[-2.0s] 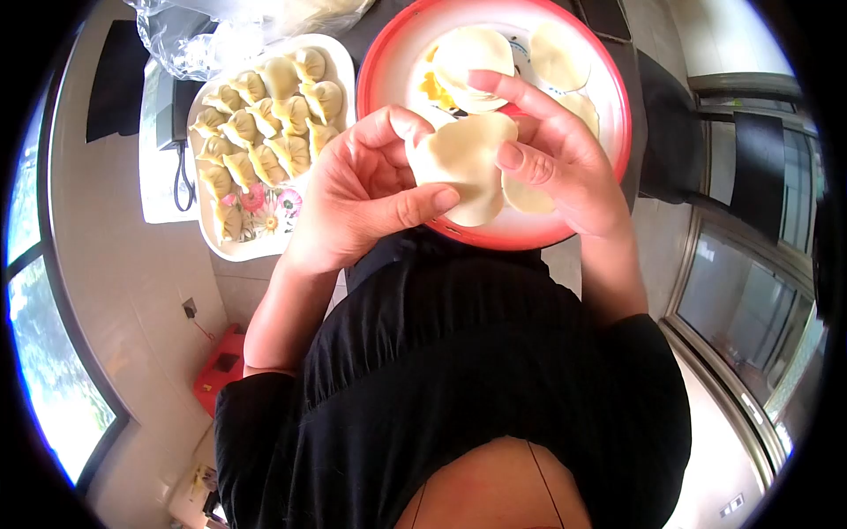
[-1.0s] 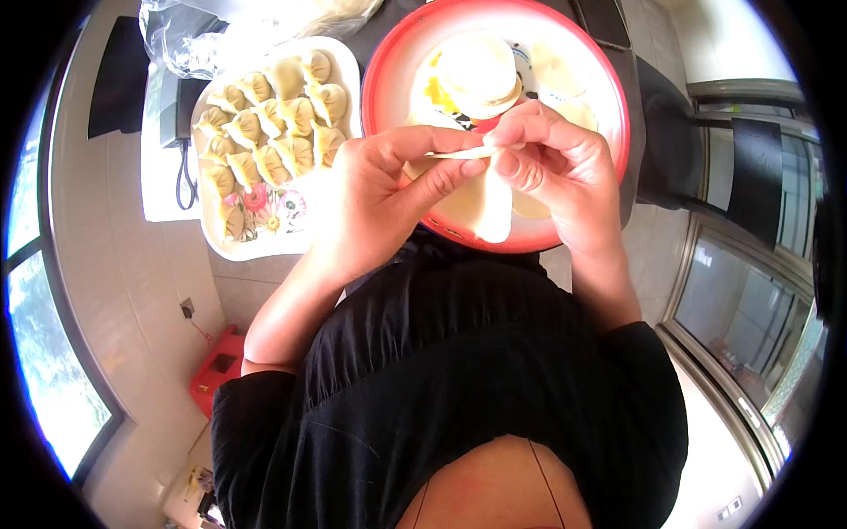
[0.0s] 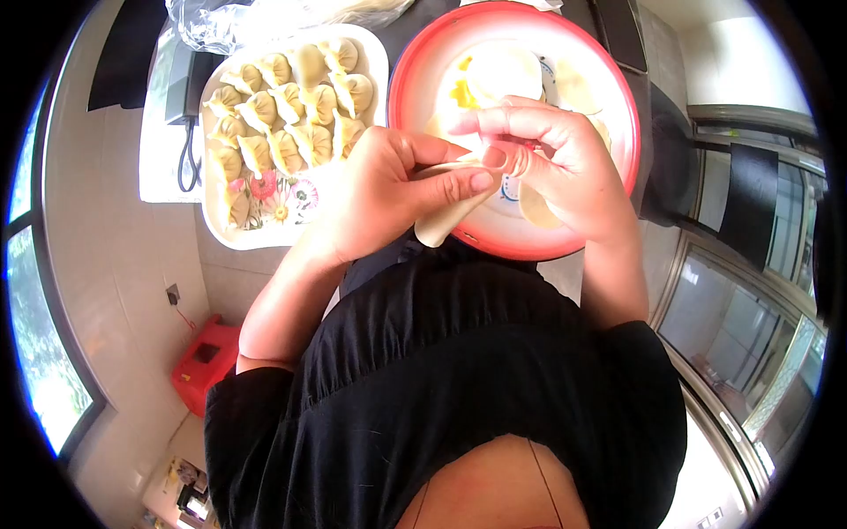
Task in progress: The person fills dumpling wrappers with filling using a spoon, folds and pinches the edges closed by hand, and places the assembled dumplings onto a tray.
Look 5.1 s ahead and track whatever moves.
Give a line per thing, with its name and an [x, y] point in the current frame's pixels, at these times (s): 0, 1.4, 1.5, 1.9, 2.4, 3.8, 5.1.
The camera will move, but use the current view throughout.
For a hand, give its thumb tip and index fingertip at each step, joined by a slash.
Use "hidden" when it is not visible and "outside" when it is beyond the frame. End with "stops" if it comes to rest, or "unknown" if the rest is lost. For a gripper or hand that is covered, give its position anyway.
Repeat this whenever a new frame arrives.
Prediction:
round dumpling wrapper: [453, 201] [504, 143] [519, 140] [506, 149] [477, 95] [453, 77] [471, 6]
left hand: [491, 185]/[481, 178] [507, 239]/[527, 201] [514, 257]/[520, 186] [434, 33]/[552, 66] [462, 61]/[504, 50] [440, 47]/[470, 38] outside
right hand: [478, 151]/[459, 133] [525, 122]/[482, 89] [532, 117]/[506, 73] [543, 82]/[520, 12] outside outside outside

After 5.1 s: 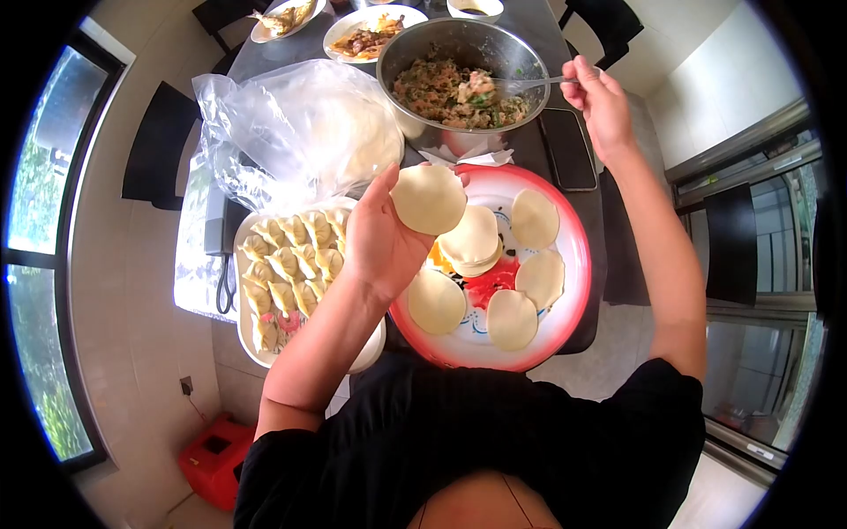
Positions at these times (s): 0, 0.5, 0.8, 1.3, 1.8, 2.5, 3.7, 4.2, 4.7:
round dumpling wrapper: [429, 198] [426, 204] [427, 209] [425, 212] [427, 201] [447, 195] [472, 272] [473, 288] [468, 288]
metal spoon: [519, 85] [495, 107] [497, 112] [493, 96] [510, 111] [513, 145] [515, 264] [527, 273] [519, 286]
left hand: [393, 166]/[439, 163] [390, 174]/[430, 169] [391, 174]/[434, 171] [389, 181]/[433, 174] [390, 168]/[435, 163] [398, 153]/[464, 152] [435, 185]/[513, 227] [450, 208]/[513, 256] [431, 210]/[512, 256]
right hand: [580, 61]/[563, 77] [533, 118]/[537, 123] [560, 85]/[544, 107] [544, 79]/[533, 94] [565, 79]/[544, 99] [595, 107]/[575, 127] [631, 302]/[610, 283] [655, 284]/[626, 280] [631, 323]/[615, 303]

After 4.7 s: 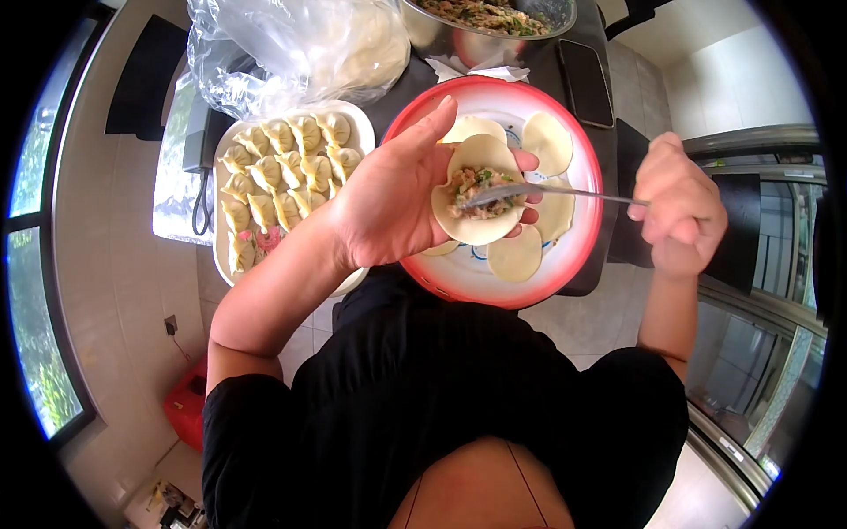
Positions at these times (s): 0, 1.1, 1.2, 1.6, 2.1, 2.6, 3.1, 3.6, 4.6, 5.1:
round dumpling wrapper: [479, 192] [486, 203] [487, 204] [499, 183] [452, 147] [489, 82] [491, 89] [495, 108] [464, 147] [455, 171]
metal spoon: [545, 189] [556, 152] [557, 157] [586, 119] [565, 8] [541, 6] [541, 45] [557, 89] [526, 33] [541, 45]
left hand: [443, 94]/[532, 163] [440, 73]/[531, 152] [442, 70]/[532, 149] [450, 46]/[550, 146] [408, 83]/[488, 109] [427, 35]/[504, 51] [422, 30]/[515, 55] [426, 41]/[525, 76] [421, 77]/[506, 109] [436, 114]/[497, 132]
right hand: [681, 245]/[651, 229] [682, 259]/[650, 223] [673, 261]/[646, 222] [673, 226]/[649, 196] outside outside [650, 68]/[615, 73] [663, 174]/[624, 160] [532, 55]/[530, 46] [483, 207]/[475, 190]

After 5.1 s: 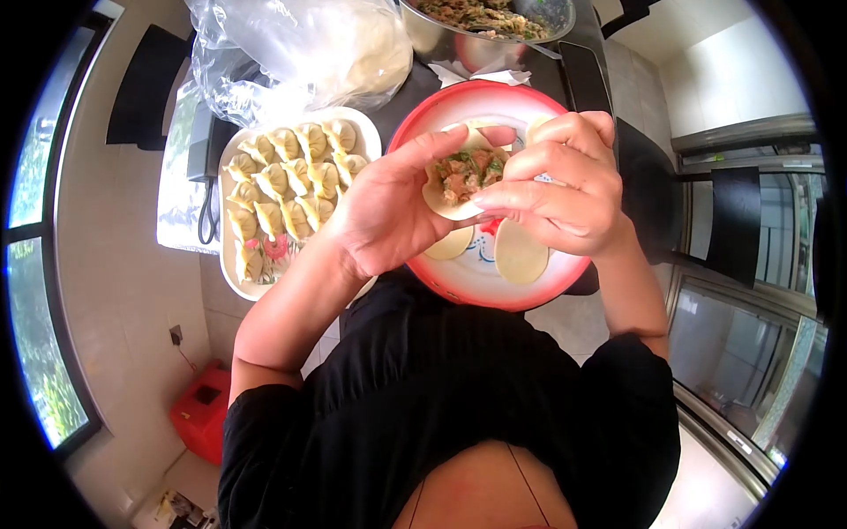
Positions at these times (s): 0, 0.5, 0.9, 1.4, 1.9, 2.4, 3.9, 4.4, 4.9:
round dumpling wrapper: [466, 175] [468, 210] [465, 216] [470, 188] [502, 192] [509, 207] [516, 227] [517, 228] [522, 227]
left hand: [445, 119]/[505, 135] [475, 183]/[512, 170] [461, 179]/[485, 146] [504, 213]/[500, 149] [481, 191]/[502, 163] [493, 211]/[508, 183] [521, 225]/[515, 160] [505, 209]/[519, 190] [522, 232]/[527, 202]
right hand: [494, 209]/[486, 193] [491, 209]/[495, 186] [482, 204]/[479, 175] [505, 179]/[501, 159] [509, 227]/[529, 189] [523, 237]/[538, 212] [534, 232]/[538, 212] [536, 229]/[544, 211] [532, 236]/[548, 206]

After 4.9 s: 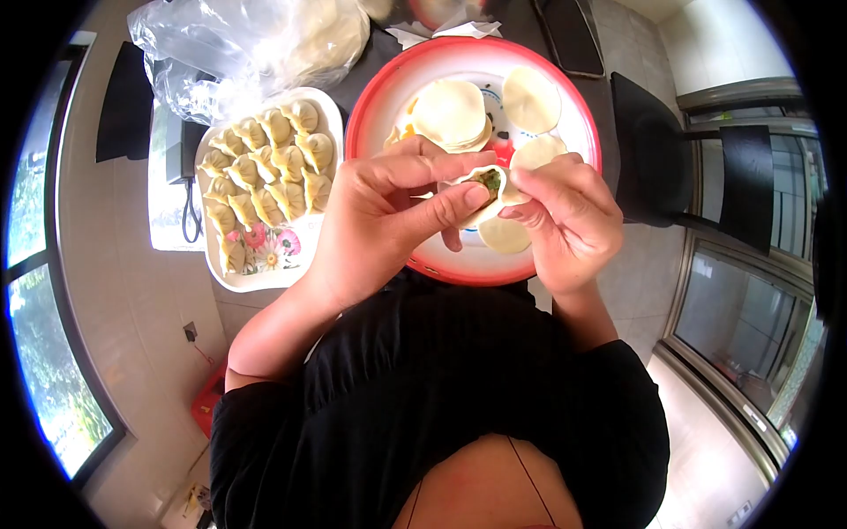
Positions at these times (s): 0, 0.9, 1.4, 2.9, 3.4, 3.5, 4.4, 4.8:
round dumpling wrapper: [483, 192] [489, 178] [493, 175] [471, 169] [470, 172] [469, 173] [460, 180] [459, 198]
left hand: [480, 198]/[488, 162] [472, 193]/[480, 153] [463, 197]/[478, 163] [461, 183]/[464, 163] [456, 187]/[465, 176] [456, 187]/[473, 173] [403, 195]/[414, 164] [394, 140]/[463, 150]
right hand: [500, 201]/[509, 164] [498, 199]/[501, 179] [503, 189]/[501, 173] [489, 178]/[477, 155] [503, 176]/[483, 162] [497, 179]/[481, 166] [476, 185]/[468, 159] [481, 171]/[464, 158]

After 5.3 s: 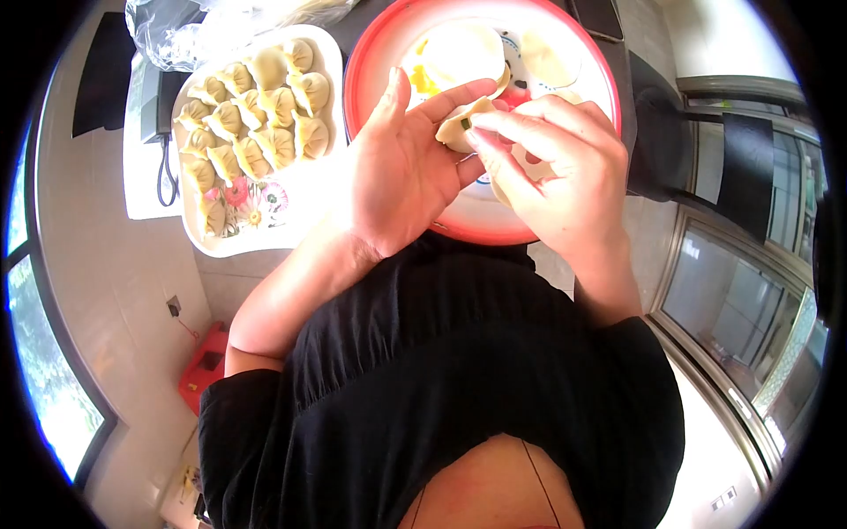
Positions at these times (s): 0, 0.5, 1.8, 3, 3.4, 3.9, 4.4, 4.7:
round dumpling wrapper: [468, 126] [467, 110] [478, 110] [460, 94] [400, 95] [336, 83] [327, 84] [316, 95]
left hand: [395, 65]/[500, 87] [391, 69]/[479, 62] [413, 73]/[491, 56] [379, 40]/[472, 39] [309, 61]/[406, 33] [239, 57]/[342, 14] [231, 57]/[336, 10] [218, 62]/[325, 17]
right hand: [487, 137]/[494, 122] [493, 130]/[497, 112] [490, 122]/[505, 119] outside outside outside outside [325, 4]/outside

